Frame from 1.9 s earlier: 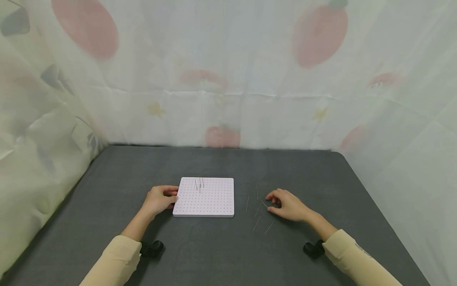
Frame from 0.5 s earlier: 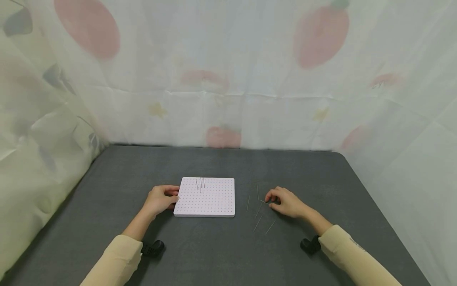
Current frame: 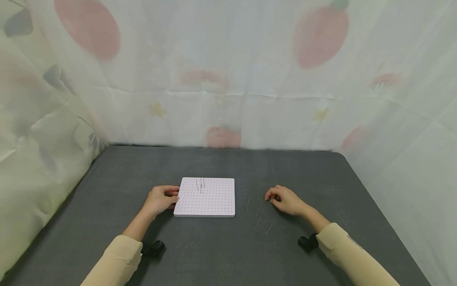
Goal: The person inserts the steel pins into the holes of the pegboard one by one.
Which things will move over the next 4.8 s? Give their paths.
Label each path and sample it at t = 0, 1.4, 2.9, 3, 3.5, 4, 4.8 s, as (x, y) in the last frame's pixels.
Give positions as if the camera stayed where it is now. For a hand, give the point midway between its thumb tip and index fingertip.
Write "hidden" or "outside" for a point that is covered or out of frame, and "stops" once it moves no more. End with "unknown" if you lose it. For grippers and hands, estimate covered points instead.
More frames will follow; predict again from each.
thin steel pin: (266, 201) (267, 203) (259, 194) (256, 193) (245, 187) (234, 186) (222, 186)
right hand: (264, 202) (264, 204) (256, 195) (254, 193) (241, 188) (231, 187) (216, 183)

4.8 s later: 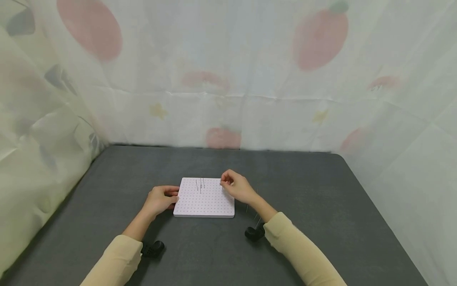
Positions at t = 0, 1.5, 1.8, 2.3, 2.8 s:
thin steel pin: (222, 186) (207, 185) stops
right hand: (216, 183) (201, 184) stops

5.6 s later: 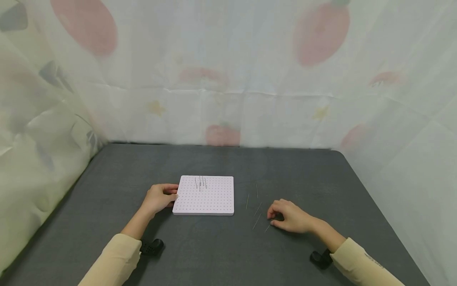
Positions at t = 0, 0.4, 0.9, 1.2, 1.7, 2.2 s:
thin steel pin: (269, 226) (269, 226) (268, 225) (267, 224) (260, 209) (245, 198)
right hand: (265, 223) (265, 226) (265, 226) (264, 223) (255, 208) (240, 196)

